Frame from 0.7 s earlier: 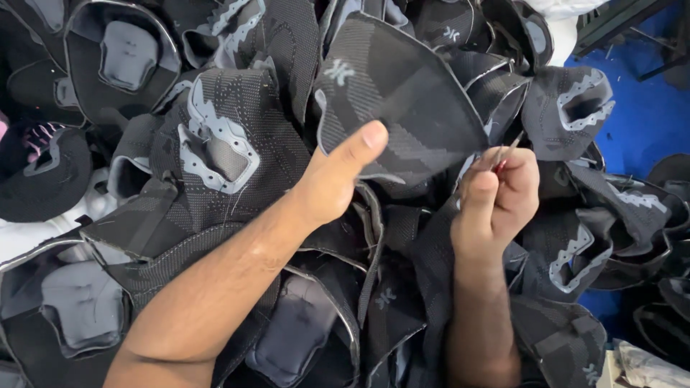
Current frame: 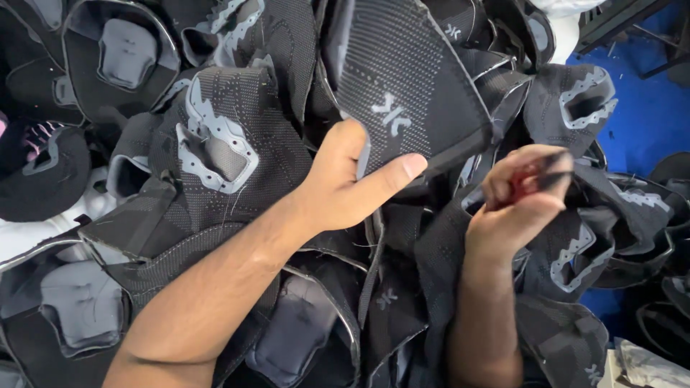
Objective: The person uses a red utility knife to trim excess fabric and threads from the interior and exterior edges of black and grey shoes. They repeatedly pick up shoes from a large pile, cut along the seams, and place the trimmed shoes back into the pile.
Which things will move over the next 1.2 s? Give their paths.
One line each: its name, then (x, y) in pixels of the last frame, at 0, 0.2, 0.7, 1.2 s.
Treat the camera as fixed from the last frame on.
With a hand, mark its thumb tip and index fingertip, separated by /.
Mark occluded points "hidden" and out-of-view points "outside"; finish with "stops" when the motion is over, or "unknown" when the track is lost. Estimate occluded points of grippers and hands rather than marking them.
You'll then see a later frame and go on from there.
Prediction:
black and grey shoe upper: (412, 92) (410, 96) (418, 101) (483, 231)
red-handled scissors: (534, 178) (494, 154) (549, 150) (549, 165)
left hand: (411, 162)/(412, 141) (413, 169)/(402, 171) (415, 181)/(403, 175) (410, 201)/(438, 165)
right hand: (538, 184)/(507, 163) (487, 168)/(480, 171) (559, 166)/(520, 172) (579, 181)/(521, 156)

